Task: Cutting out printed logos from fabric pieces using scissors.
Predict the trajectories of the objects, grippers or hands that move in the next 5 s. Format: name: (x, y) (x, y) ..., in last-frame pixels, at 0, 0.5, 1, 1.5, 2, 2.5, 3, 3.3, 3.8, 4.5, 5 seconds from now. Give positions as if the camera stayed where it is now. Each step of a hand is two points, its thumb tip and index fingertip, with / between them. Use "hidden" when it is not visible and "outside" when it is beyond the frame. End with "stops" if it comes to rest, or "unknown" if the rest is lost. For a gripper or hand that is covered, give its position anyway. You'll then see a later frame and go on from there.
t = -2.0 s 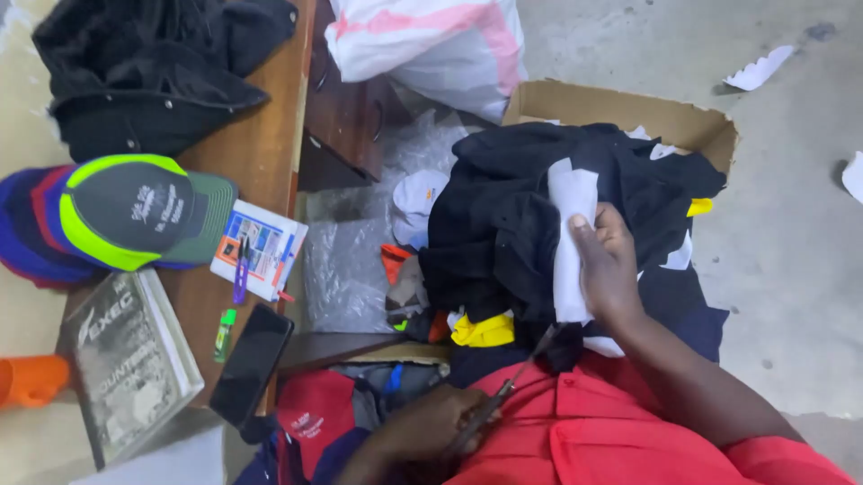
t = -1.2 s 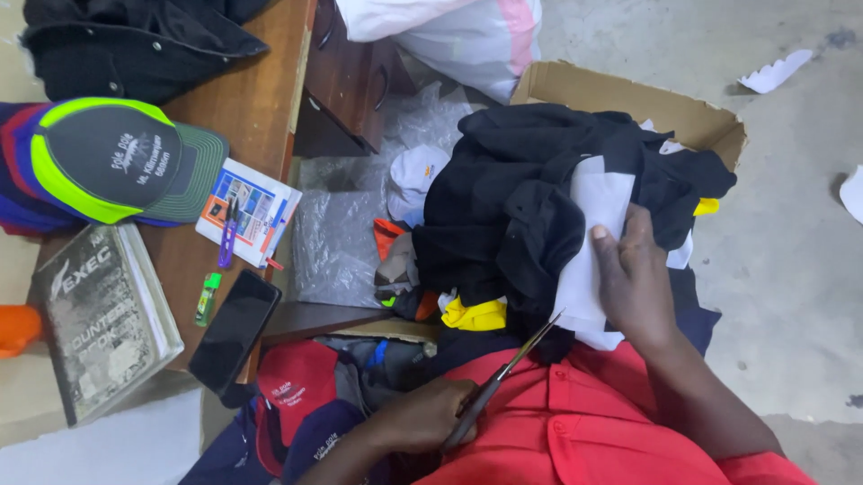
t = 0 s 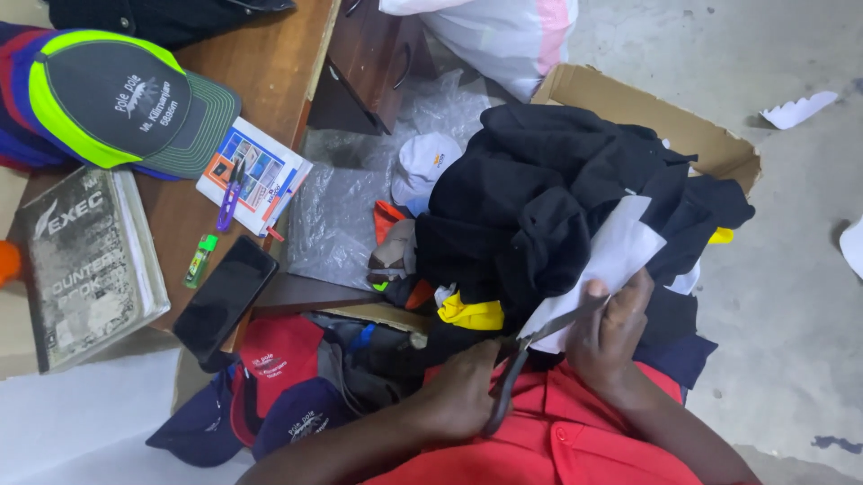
large black-handled scissors: (523, 344) (525, 330) (524, 338) (526, 333) (533, 329) (537, 313) (495, 324) (495, 330) (490, 350) (508, 348) (495, 333)
white backing fabric piece: (604, 267) (591, 259) (599, 251) (597, 261) (593, 273) (578, 284) (587, 306) (649, 284) (577, 290) (576, 303) (584, 326)
left hand: (512, 397)/(517, 348) (519, 390)/(512, 350) (508, 404)/(503, 389) (512, 389)/(504, 370) (517, 382)/(508, 373) (516, 379)/(522, 362) (429, 333)/(430, 310) (438, 369)/(443, 350) (460, 410)/(456, 383) (483, 393)/(478, 364) (432, 354)/(438, 338)
right hand: (598, 286)/(623, 261) (576, 289)/(578, 298) (592, 279)/(600, 295) (584, 296)/(588, 312) (579, 308)/(586, 327) (565, 322)/(583, 344) (628, 272)/(590, 281) (641, 290)/(636, 283) (561, 314)/(556, 304) (549, 340)/(545, 329) (596, 312)/(568, 311)

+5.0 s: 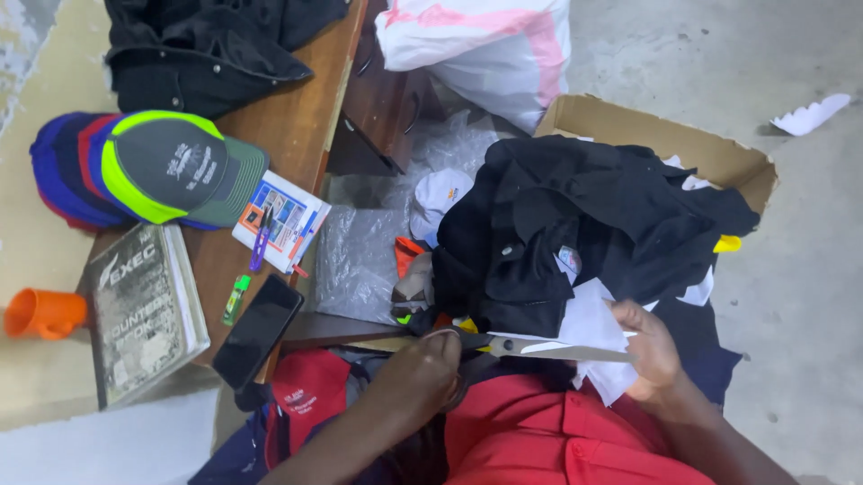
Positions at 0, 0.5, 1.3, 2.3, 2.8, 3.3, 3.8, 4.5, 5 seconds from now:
large black-handled scissors: (507, 345) (510, 355) (527, 354) (515, 357) (502, 348) (481, 363) (453, 326) (493, 301) (468, 353)
black shirt with orange logo: (566, 232) (575, 222) (562, 229) (570, 235) (605, 206) (561, 214) (573, 216) stops
white backing fabric piece: (593, 334) (695, 270) (624, 310) (610, 350) (614, 298) (587, 294) (572, 314) (591, 299) (586, 298)
left hand: (449, 368)/(453, 353) (468, 391)/(468, 375) (491, 403)/(490, 372) (454, 363)/(466, 352) (465, 385)/(470, 371) (458, 405)/(456, 393) (476, 371)/(468, 365) (492, 342)/(478, 331) (440, 397)/(449, 378)
right hand: (604, 320)/(576, 321) (653, 289)/(650, 295) (581, 350)/(573, 343) (651, 283)/(578, 312) (613, 290)/(613, 296) (581, 285)/(578, 267) (555, 323)/(551, 329) (578, 305)/(594, 323) (568, 303)/(583, 314)

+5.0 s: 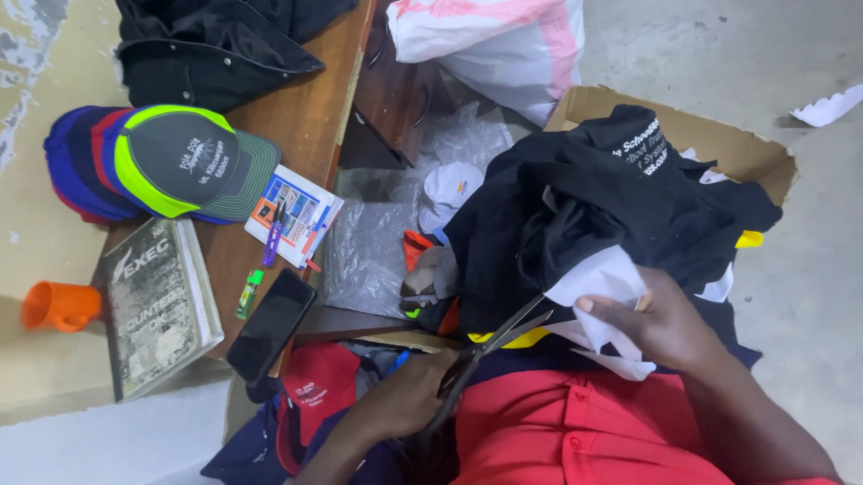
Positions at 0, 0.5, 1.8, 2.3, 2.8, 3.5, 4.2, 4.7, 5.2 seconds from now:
large black-handled scissors: (480, 350) (504, 343) (516, 221) (369, 280) (391, 249) (557, 252) (562, 192) (548, 197) (490, 199)
black shirt with orange logo: (587, 213) (585, 216) (606, 225) (566, 228) (577, 222) (594, 227) (615, 235) (617, 227) (616, 237)
white backing fabric piece: (601, 296) (585, 319) (634, 345) (794, 125) (715, 138) hidden hidden hidden hidden
white backing strip with lettering: hidden hidden hidden hidden hidden hidden (645, 333) (615, 319) (606, 264)
left hand: (452, 395)/(461, 375) (468, 389)/(467, 386) (549, 260)/(541, 236) (414, 348)/(406, 307) (474, 327)/(452, 284) (583, 298)/(582, 280) (596, 237)/(594, 224) (587, 241)/(576, 219) (557, 239)/(546, 222)
right hand: (584, 302)/(598, 313) (565, 332)/(573, 288) (624, 327)/(614, 329) (778, 111)/(787, 123) (777, 121)/(746, 136) (704, 217)/(666, 217) (624, 307)/(580, 296) (658, 252)/(573, 239) (659, 231)/(681, 254)

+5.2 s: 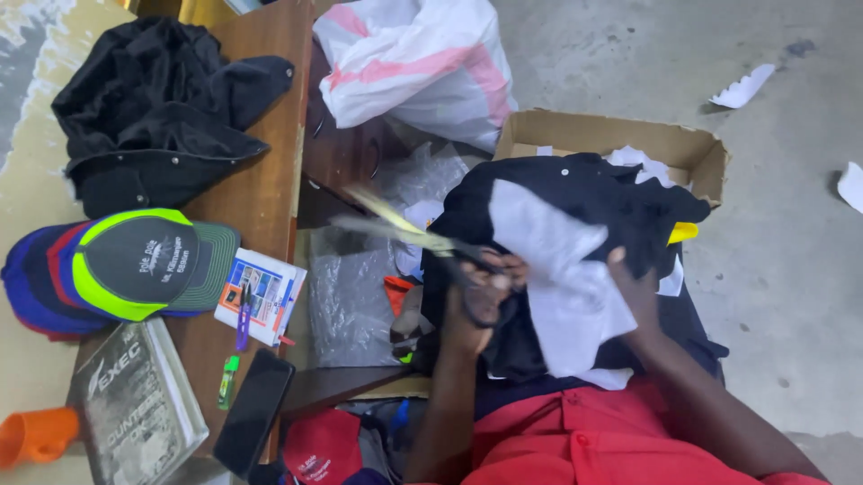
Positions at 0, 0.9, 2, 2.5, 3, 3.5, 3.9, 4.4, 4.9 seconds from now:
large black-handled scissors: (442, 247) (438, 305) (435, 259) (464, 277) (460, 292) (397, 233) (465, 254) (480, 238) (419, 210)
black shirt with orange logo: (566, 256) (561, 249) (578, 244) (569, 238) (546, 237) (564, 234) (568, 251) (552, 264) (562, 224)
white backing fabric offcut: hidden hidden hidden hidden (511, 277) (480, 301) (528, 290) (649, 221) (672, 148)
white backing strip with lettering: (564, 283) (552, 359) (532, 300) (532, 308) (539, 323) (545, 341) (581, 343) (554, 311) (550, 274)
left hand: (510, 272)/(498, 257) (508, 300)/(498, 254) (502, 279)/(473, 260) (505, 303)/(483, 294) (523, 326)/(492, 317) (462, 300)/(462, 294) (527, 288)/(505, 265) (498, 259)/(471, 243) (477, 233)/(462, 251)
right hand: (604, 242)/(633, 257) (570, 290)/(549, 319) (524, 280)/(549, 255) (527, 294)/(555, 252) (519, 284)/(544, 236) (529, 258)/(522, 230) (577, 299)/(584, 284) (652, 210)/(653, 186) (660, 159)/(678, 161)

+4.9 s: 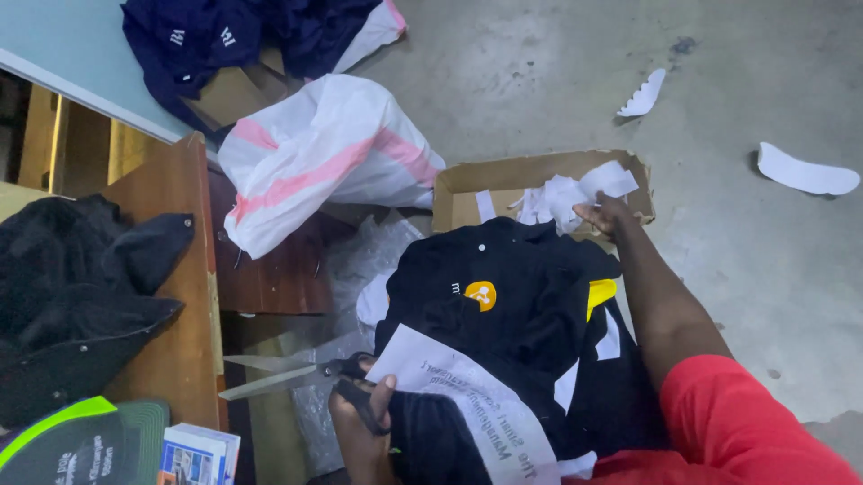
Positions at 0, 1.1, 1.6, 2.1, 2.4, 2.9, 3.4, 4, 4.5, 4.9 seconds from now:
large black-handled scissors: (325, 369) (287, 454) (350, 474) (435, 484) outside outside (471, 477) outside outside outside
black shirt with orange logo: (479, 337) (477, 437) (451, 405) (462, 391) (450, 400) (437, 404) (443, 380) (448, 373) (440, 398) (445, 398)
white backing fabric offcut: (587, 191) (567, 230) stops
white backing strip with lettering: (479, 397) (473, 403) (487, 404) (531, 370) (531, 379) (527, 417) (541, 401) (545, 396) (541, 419) (546, 416)
left hand: (393, 374)/(383, 397) (384, 463)/(362, 443) outside/(411, 451) outside outside outside outside outside outside outside
right hand: (578, 204)/(597, 199) (591, 342)/(588, 340) (489, 447)/(471, 407) (485, 432)/(498, 433) (493, 409)/(482, 391) (489, 469)/outside (495, 481)/(488, 461) (515, 427)/(494, 440) outside outside/(503, 480)

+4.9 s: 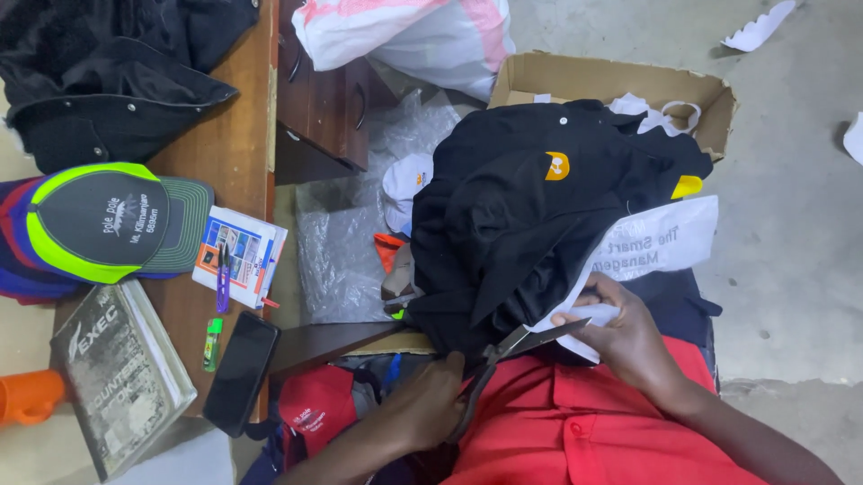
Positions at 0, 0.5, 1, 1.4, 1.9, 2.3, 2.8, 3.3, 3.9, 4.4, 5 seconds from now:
large black-handled scissors: (496, 352) (507, 347) (515, 340) (522, 331) (515, 317) (521, 352) (536, 351) (549, 348) (556, 348) (561, 335) (540, 340)
black shirt with orange logo: (526, 222) (528, 223) (531, 223) (532, 221) (537, 221) (538, 221) (541, 220) (546, 219) (539, 220) (536, 222) (544, 219)
white backing strip with lettering: (631, 253) (631, 264) (619, 263) (627, 262) (647, 268) (644, 275) (636, 292) (635, 305) (623, 313) (633, 309) (665, 323)
left hand: (462, 396)/(458, 390) (470, 394)/(465, 386) (497, 400)/(484, 402) (489, 372)/(480, 378) (455, 324)/(454, 327) (476, 384)/(475, 383) (500, 385)/(492, 383) (512, 380)/(499, 378) (518, 379)/(515, 367) (508, 367)/(504, 356) (479, 364)/(486, 345)
right hand: (556, 322)/(563, 305) (551, 333)/(568, 327) (539, 325)/(545, 323) (554, 314)/(568, 329) (623, 277)/(622, 300) (635, 282)/(632, 301) (629, 306)/(615, 318) (622, 323)/(601, 329) (603, 338)/(631, 369) (612, 341)/(590, 331) (671, 311)/(659, 319)

